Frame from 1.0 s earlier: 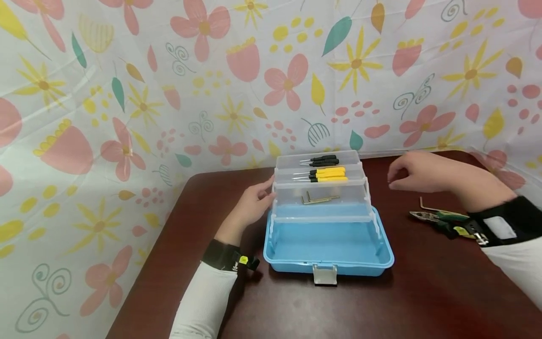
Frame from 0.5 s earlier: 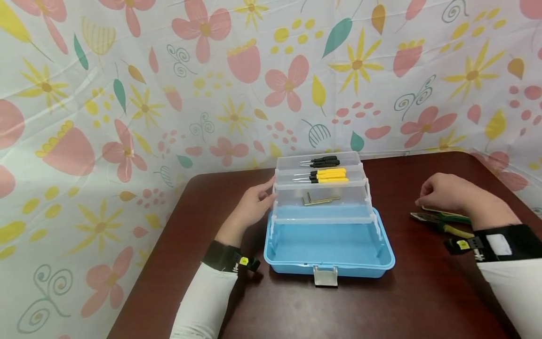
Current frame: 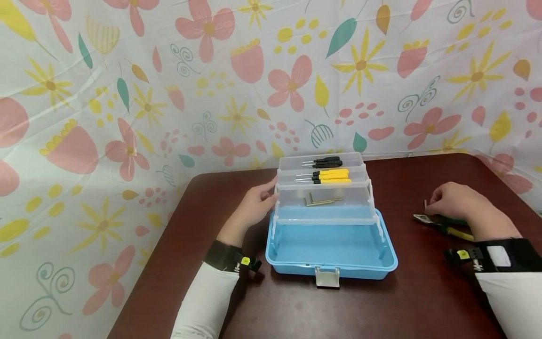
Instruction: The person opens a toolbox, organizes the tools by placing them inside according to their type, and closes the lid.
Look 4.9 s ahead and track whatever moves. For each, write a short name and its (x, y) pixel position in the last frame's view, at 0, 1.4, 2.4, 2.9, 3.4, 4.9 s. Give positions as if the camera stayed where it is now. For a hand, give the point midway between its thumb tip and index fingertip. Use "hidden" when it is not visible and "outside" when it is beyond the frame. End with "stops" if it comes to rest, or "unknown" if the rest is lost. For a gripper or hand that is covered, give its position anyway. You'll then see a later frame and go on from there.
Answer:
brass-colored hex key: (426, 205) hidden hidden hidden hidden (429, 193)

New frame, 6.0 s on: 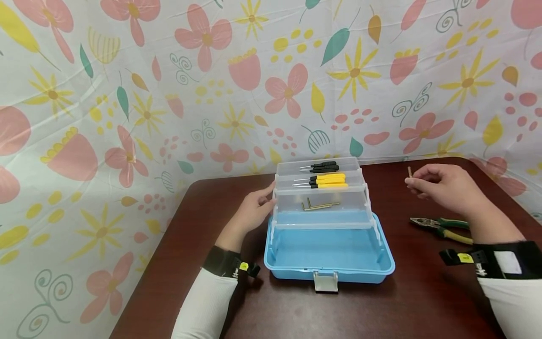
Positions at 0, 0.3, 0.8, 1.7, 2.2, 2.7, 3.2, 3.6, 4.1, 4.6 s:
brass-colored hex key: (411, 175) (399, 178) (380, 189) (349, 210) (328, 207) hidden hidden hidden hidden hidden
right hand: (417, 183) (409, 186) (391, 197) (361, 219) (340, 216) (317, 219) (309, 218) (306, 216) stops

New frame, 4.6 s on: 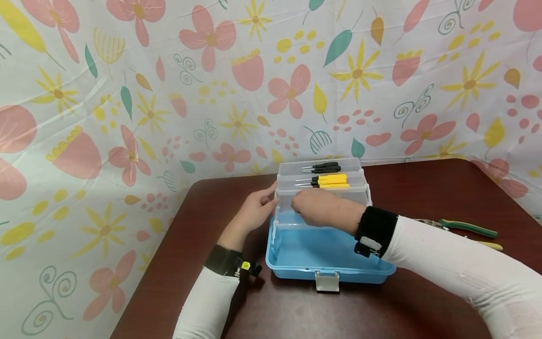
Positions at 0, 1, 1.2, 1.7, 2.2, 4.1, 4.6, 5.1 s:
right hand: (305, 215) (307, 217) (308, 218) (322, 217) (373, 196) unknown

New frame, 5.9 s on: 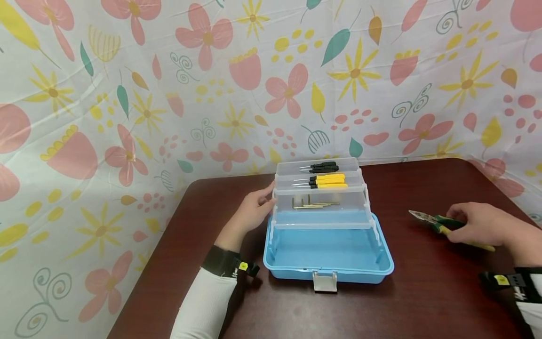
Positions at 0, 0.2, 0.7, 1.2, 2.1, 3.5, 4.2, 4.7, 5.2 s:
green and yellow pliers: (444, 225) (443, 223) (438, 216) (434, 212) (413, 216) (333, 237) (326, 256) (330, 259) (330, 261)
right hand: (456, 231) (453, 228) (445, 220) (439, 217) (419, 220) (350, 243) (339, 259) stops

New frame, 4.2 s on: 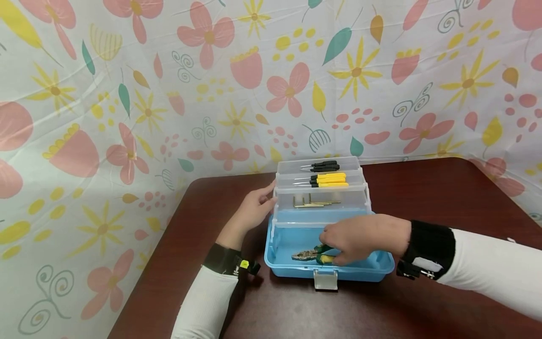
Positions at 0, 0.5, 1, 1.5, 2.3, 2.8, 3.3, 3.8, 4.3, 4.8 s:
green and yellow pliers: (327, 254) (331, 257) (330, 260) (331, 260) (343, 252) stops
left hand: (285, 189) (285, 189) (285, 189) (285, 189) (285, 189) (281, 202) (277, 223) (279, 232) stops
right hand: (340, 258) (343, 259) (343, 259) (342, 258) (323, 210) (356, 148) (365, 159) (365, 173) (367, 177) (365, 171)

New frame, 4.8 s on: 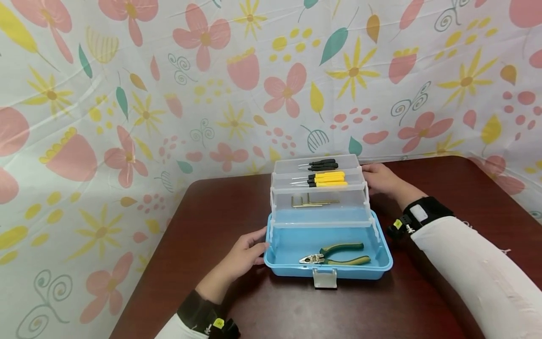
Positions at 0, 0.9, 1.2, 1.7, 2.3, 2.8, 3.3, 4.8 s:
blue toolbox with clear lid: (324, 224) (323, 215) (324, 212) (324, 210) (324, 212) (325, 216) stops
left hand: (279, 234) (282, 225) (283, 220) (284, 216) (283, 218) (280, 211) (281, 211) (287, 221)
right hand: (364, 171) (367, 151) (371, 145) (376, 141) (378, 150) (376, 173) (374, 190) (370, 212)

